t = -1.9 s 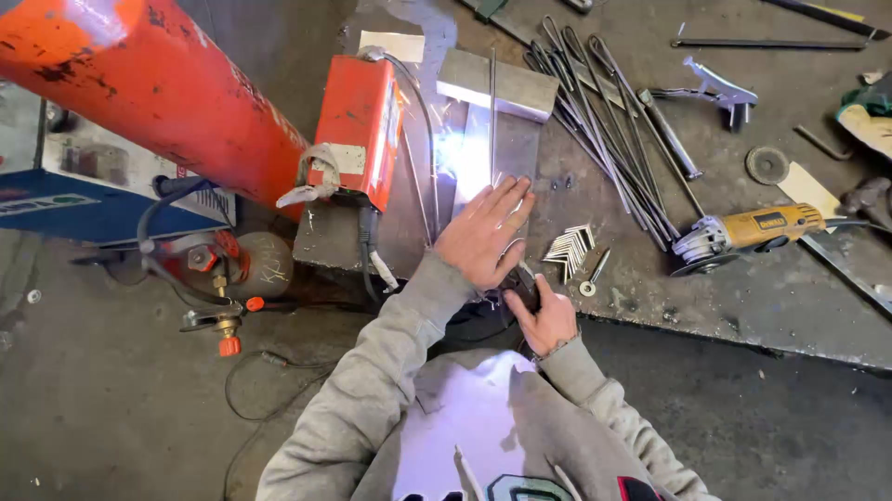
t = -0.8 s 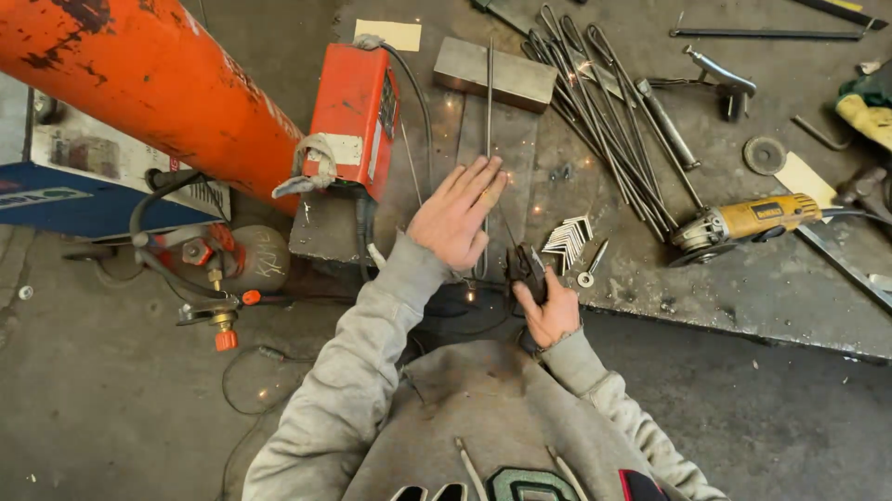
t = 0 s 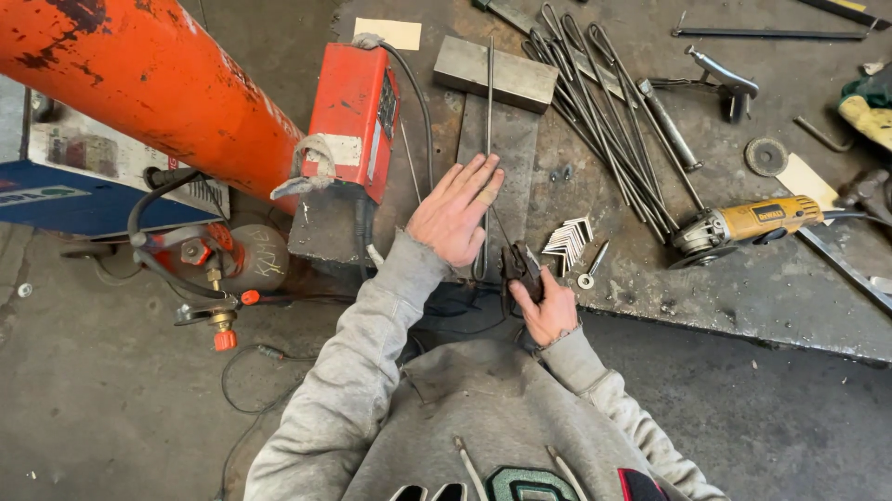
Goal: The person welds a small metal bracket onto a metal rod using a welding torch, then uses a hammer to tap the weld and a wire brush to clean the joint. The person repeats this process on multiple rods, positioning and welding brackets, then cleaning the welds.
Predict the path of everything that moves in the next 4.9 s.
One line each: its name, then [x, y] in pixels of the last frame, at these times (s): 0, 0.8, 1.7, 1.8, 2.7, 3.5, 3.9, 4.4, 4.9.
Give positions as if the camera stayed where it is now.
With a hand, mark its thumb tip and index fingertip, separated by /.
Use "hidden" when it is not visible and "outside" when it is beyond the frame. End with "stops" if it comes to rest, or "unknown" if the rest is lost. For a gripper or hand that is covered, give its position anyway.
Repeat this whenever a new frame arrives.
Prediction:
left hand: [474, 227]/[499, 169] [502, 246]/[527, 191] [474, 228]/[497, 173] [470, 226]/[493, 172] [503, 245]/[521, 193] [507, 244]/[531, 195] [465, 215]/[478, 163] [473, 215]/[488, 165] [499, 240]/[523, 191]
right hand: [512, 283]/[531, 277] [508, 287]/[528, 269] [520, 279]/[530, 259] [517, 279]/[527, 262] [514, 284]/[528, 270] [514, 283]/[534, 265] [528, 282]/[534, 263] [521, 282]/[531, 272] [519, 283]/[529, 273]

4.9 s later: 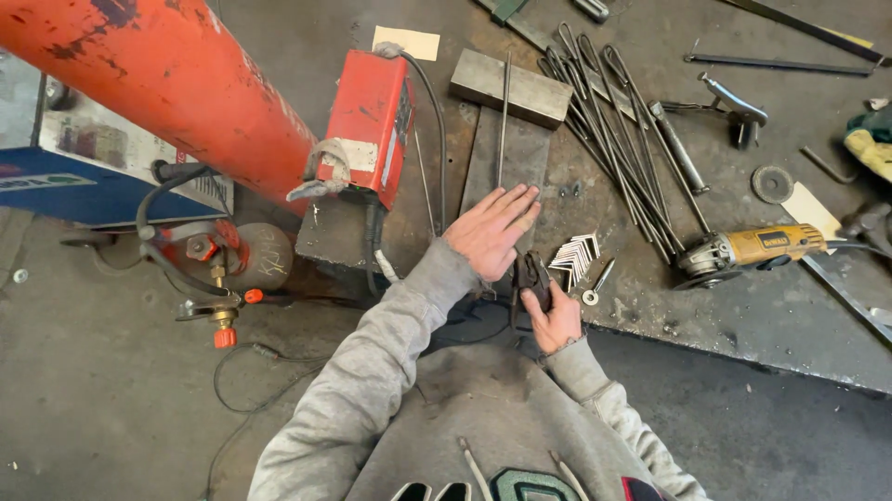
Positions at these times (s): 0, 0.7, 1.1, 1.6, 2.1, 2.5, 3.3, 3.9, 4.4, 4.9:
welding electrode holder: [534, 280] [536, 282] [541, 282] [564, 278] [583, 279] [593, 275] [594, 273] [539, 300] [494, 308] [476, 304]
looped metal rod with bracket: [500, 170] [500, 170] [500, 170] [500, 170] [500, 170] [486, 167] [487, 178] [479, 179] stops
left hand: [509, 248]/[536, 201] [519, 253]/[546, 207] [521, 250]/[547, 206] [466, 241]/[457, 229] [451, 252]/[443, 246] [479, 259]/[461, 250] [480, 276]/[476, 262] [458, 258]/[445, 249] [408, 238]/[422, 191] [419, 238]/[441, 179]
right hand: [524, 292]/[534, 283] [524, 292]/[535, 277] [532, 294]/[543, 274] [552, 286]/[558, 281] [572, 288]/[572, 282] [584, 287]/[581, 281] [585, 284]/[583, 281] [528, 314]/[542, 292] [478, 318]/[509, 313] [460, 313]/[492, 315]

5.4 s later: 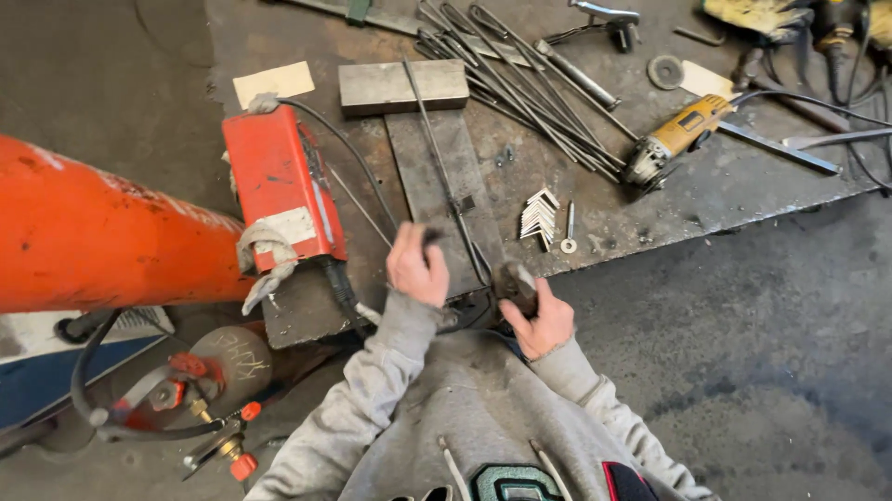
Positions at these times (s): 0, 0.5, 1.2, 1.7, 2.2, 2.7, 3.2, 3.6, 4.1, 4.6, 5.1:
welding electrode holder: [517, 288] [545, 287] [402, 350] [393, 350] [390, 349] [393, 344] [393, 342] [393, 343] [428, 314] [543, 266] [494, 297]
steel eye bolt: [570, 230] [570, 230] [575, 216] [471, 205] [463, 194] [465, 195] [469, 197] [471, 197] [518, 147] stops
left hand: [427, 245]/[435, 230] [561, 331]/[565, 310] [449, 354]/[441, 338] [439, 359]/[431, 339] [434, 362]/[427, 339] [437, 355]/[431, 334] [436, 356]/[431, 335] [437, 356]/[431, 334] [472, 332]/[469, 316] [488, 338]/[478, 292] [427, 240]/[419, 175]
right hand: [504, 302]/[528, 274] [606, 292]/[592, 280] [568, 227]/[592, 230] [481, 201]/[483, 192] [465, 179]/[468, 175] [470, 182]/[476, 182] [477, 193]/[480, 190] [485, 193]/[481, 185] [527, 239]/[536, 206] [536, 297]/[541, 274] [502, 317]/[515, 298]

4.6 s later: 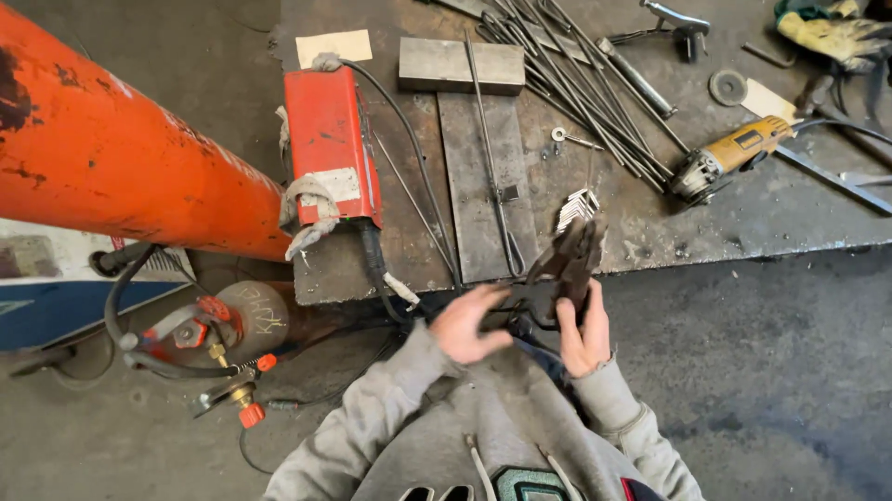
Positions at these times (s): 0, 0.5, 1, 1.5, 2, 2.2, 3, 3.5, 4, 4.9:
welding electrode holder: [574, 271] [518, 295] stops
left hand: [508, 335]/[504, 288] [468, 226]/[472, 159] [477, 238]/[491, 165] [487, 241]/[508, 174] [500, 251]/[522, 190] [500, 250]/[523, 192] [485, 220]/[501, 166] [463, 222]/[482, 158] [479, 232]/[502, 170] [504, 247]/[537, 197]
right hand: [563, 300]/[571, 278] [524, 316]/[539, 299] stops

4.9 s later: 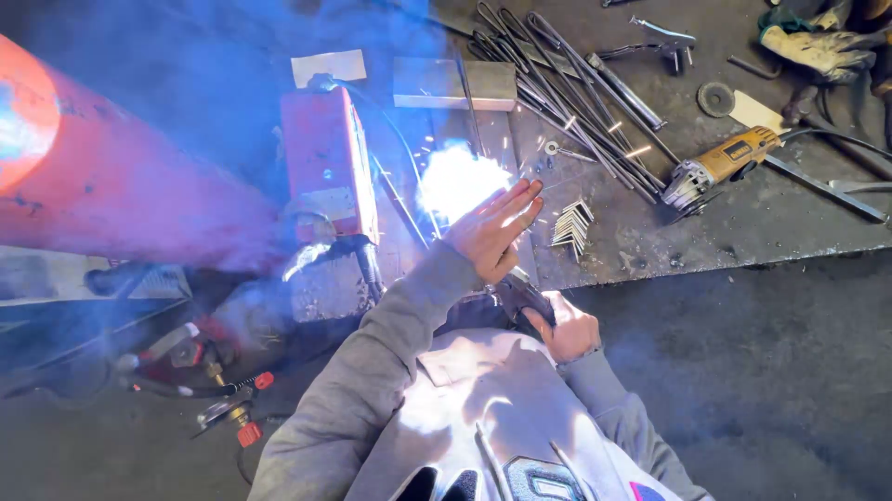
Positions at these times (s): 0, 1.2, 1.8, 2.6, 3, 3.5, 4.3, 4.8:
welding electrode holder: [524, 296] [525, 293] [522, 291] [522, 297] [534, 294] [651, 288] [643, 213] [627, 228]
left hand: [505, 248]/[538, 198] [474, 233]/[498, 175] [490, 247]/[518, 190] [504, 255]/[533, 201] [498, 244]/[526, 184] [451, 270]/[457, 238] [625, 320]/[621, 318] [580, 328]/[573, 335]
right hand: [526, 311]/[541, 300] [529, 313]/[543, 297] [526, 312]/[542, 298] [521, 312]/[537, 300] [536, 312]/[549, 295] [643, 305]/[652, 301] [671, 242]/[691, 221] [649, 257]/[674, 236]

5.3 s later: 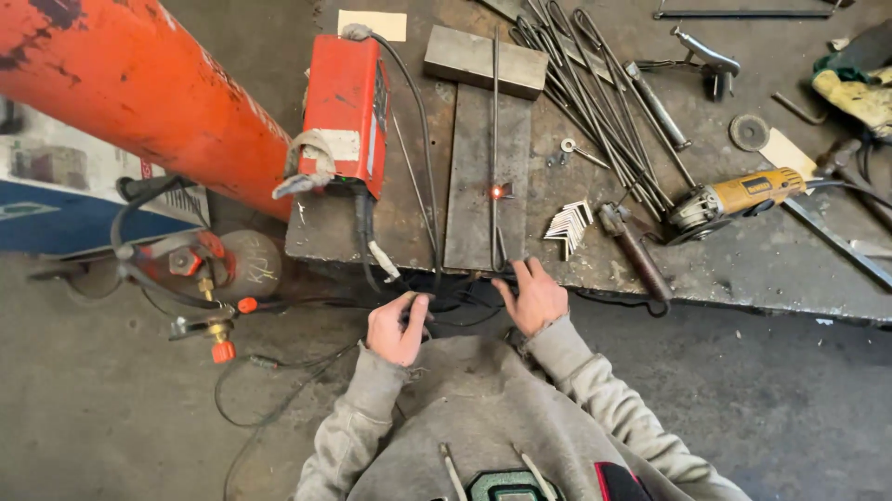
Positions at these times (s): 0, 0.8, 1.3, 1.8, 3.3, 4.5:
looped metal rod with bracket: [495, 153] [510, 161] [506, 156] [492, 142] [490, 136] [507, 162]
left hand: [423, 298]/[430, 301] [389, 280]/[398, 284] [388, 280]/[394, 285] [391, 280]/[396, 288] [488, 277]/[493, 278] [494, 258]/[496, 267]
right hand: [494, 281]/[513, 265] [504, 244]/[495, 258] [496, 255]/[510, 257] [494, 269]/[494, 271] [487, 291]/[483, 274] [597, 140]/[600, 138]

